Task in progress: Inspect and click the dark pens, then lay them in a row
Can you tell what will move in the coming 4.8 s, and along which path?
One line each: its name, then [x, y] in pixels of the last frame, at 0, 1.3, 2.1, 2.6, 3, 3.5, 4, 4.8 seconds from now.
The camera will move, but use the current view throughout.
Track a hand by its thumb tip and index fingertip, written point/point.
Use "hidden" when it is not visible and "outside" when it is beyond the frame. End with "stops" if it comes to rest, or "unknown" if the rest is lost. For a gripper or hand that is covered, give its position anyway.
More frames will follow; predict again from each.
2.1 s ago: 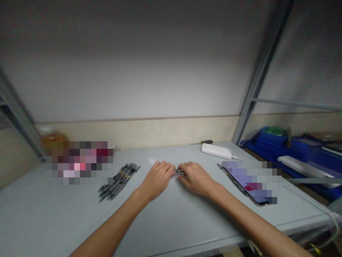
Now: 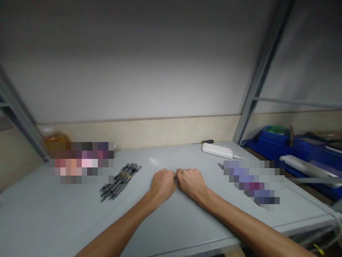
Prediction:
dark gray click pen: [176, 176] [176, 164] [180, 159] [179, 159] [180, 159] [178, 155] [178, 156] [179, 161]
left hand: [170, 178]/[171, 181] [168, 163]/[168, 171] [167, 161]/[165, 157] [164, 157]/[164, 165] [165, 158]/[164, 166] [157, 154]/[156, 163] [158, 154]/[157, 164] [163, 157]/[162, 167]
right hand: [181, 174]/[180, 176] [182, 165]/[180, 165] [188, 159]/[188, 160] [189, 160]/[187, 158] [189, 160]/[188, 156] [196, 155]/[195, 152] [195, 156]/[194, 153] [187, 162]/[186, 159]

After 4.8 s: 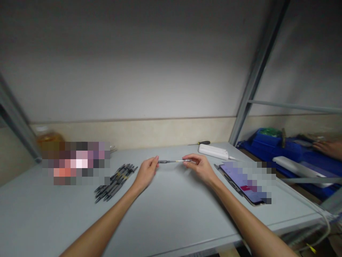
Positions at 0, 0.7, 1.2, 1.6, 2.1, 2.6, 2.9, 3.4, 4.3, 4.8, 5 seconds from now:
dark gray click pen: [175, 161] [175, 162] [175, 161] [176, 163] [174, 162] [173, 163] [174, 166] [176, 163] [175, 164] [179, 167] [184, 175]
left hand: [160, 157]/[158, 167] [163, 161]/[162, 162] [163, 162]/[162, 162] [164, 162]/[162, 162] [163, 161]/[160, 164] [159, 159]/[157, 164] [162, 161]/[158, 169] [164, 162]/[162, 165] [163, 162]/[162, 166] [174, 169]/[175, 178] [180, 174]/[180, 184]
right hand: [184, 163]/[183, 160] [185, 156]/[183, 164] [187, 155]/[186, 168] [185, 157]/[185, 171] [183, 161]/[182, 163] [181, 165]/[180, 165] [181, 164]/[182, 170] [184, 160]/[189, 170] [183, 160]/[189, 171] [182, 158]/[185, 169] [183, 158]/[184, 165]

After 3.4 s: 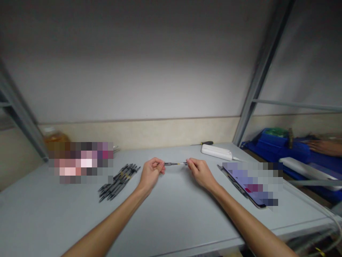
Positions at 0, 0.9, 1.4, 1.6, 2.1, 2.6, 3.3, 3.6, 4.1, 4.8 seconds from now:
dark gray click pen: [178, 163] [178, 165] [181, 167] [186, 175] [186, 172] [181, 170] [192, 161] [193, 160] [194, 160] [192, 164]
left hand: [166, 162]/[164, 165] [166, 163]/[164, 166] [176, 169]/[177, 178] [183, 174]/[182, 185] [183, 178]/[182, 188] [183, 173]/[182, 176] [172, 165]/[170, 170] [164, 166]/[162, 172] stops
right hand: [186, 160]/[192, 171] [185, 160]/[191, 171] [184, 159]/[188, 169] [186, 159]/[186, 165] [187, 151]/[195, 167] [184, 150]/[185, 164] [198, 136]/[198, 149] [195, 136]/[196, 147] [195, 137]/[197, 147] [193, 140]/[196, 148]

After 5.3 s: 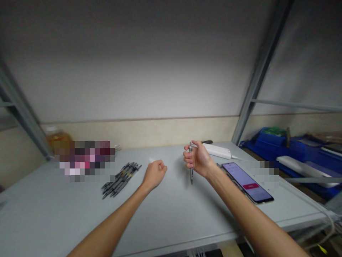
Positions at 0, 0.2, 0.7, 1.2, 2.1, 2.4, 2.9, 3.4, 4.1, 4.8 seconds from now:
dark gray click pen: [191, 163] [192, 163] [208, 172] [217, 172] hidden hidden hidden [227, 179] stops
dark gray click pen: hidden hidden hidden hidden hidden hidden hidden hidden [175, 173] [177, 163]
left hand: [165, 167]/[164, 172] [165, 168]/[164, 171] [165, 168]/[164, 173] [165, 169]/[164, 174] [165, 170]/[165, 174] [166, 170]/[165, 174] [166, 169]/[166, 171] [147, 166]/[150, 163] [171, 175]/[175, 171] [167, 166]/[169, 165]
right hand: [191, 142]/[188, 148] [191, 148]/[187, 150] [202, 168]/[204, 169] [211, 166]/[215, 167] [220, 167]/[217, 169] [221, 167]/[218, 167] [213, 167]/[213, 167] [194, 171]/[194, 171] [177, 178]/[174, 171] [187, 162]/[187, 165]

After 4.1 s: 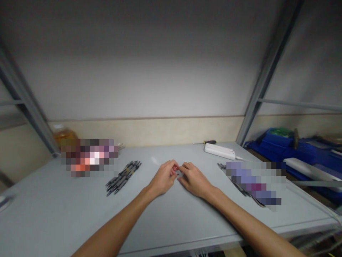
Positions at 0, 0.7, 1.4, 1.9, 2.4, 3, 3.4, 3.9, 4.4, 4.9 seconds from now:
dark gray click pen: [178, 172] [181, 163] [179, 167] [178, 173] [179, 168] [180, 166] [180, 164] [181, 161] [183, 158] [181, 157]
left hand: [174, 174]/[178, 171] [170, 165]/[172, 164] [173, 165]/[175, 170] [172, 170]/[173, 173] [179, 170]/[178, 168] [177, 168]/[177, 167] [171, 160]/[170, 168] [166, 154]/[166, 168] [170, 159]/[170, 158] [164, 152]/[161, 165]
right hand: [180, 177]/[177, 170] [191, 162]/[191, 164] [183, 168]/[184, 169] [177, 175]/[181, 179] [183, 168]/[183, 168] [184, 168]/[186, 168] [184, 165]/[183, 166] [188, 162]/[188, 163] [192, 157]/[191, 158] [192, 159]/[192, 156]

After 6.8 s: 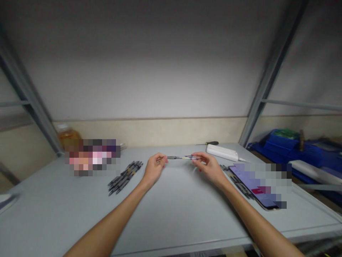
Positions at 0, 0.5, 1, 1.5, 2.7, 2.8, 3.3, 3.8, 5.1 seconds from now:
dark gray click pen: [182, 158] [182, 158] [181, 159] [182, 162] [184, 163] [185, 163] [186, 165] stops
left hand: [168, 157]/[168, 161] [168, 156]/[167, 161] [168, 157]/[168, 163] [168, 160]/[169, 163] [171, 163]/[170, 170] [172, 162]/[172, 169] [173, 164]/[173, 171] [175, 166]/[175, 170] [182, 172]/[178, 177]
right hand: [192, 160]/[191, 155] [192, 160]/[191, 157] [191, 162]/[190, 157] [192, 160]/[196, 170] [192, 161]/[197, 170] [193, 160]/[198, 170] [194, 163]/[203, 170] [195, 159]/[200, 167] [196, 154]/[192, 156]

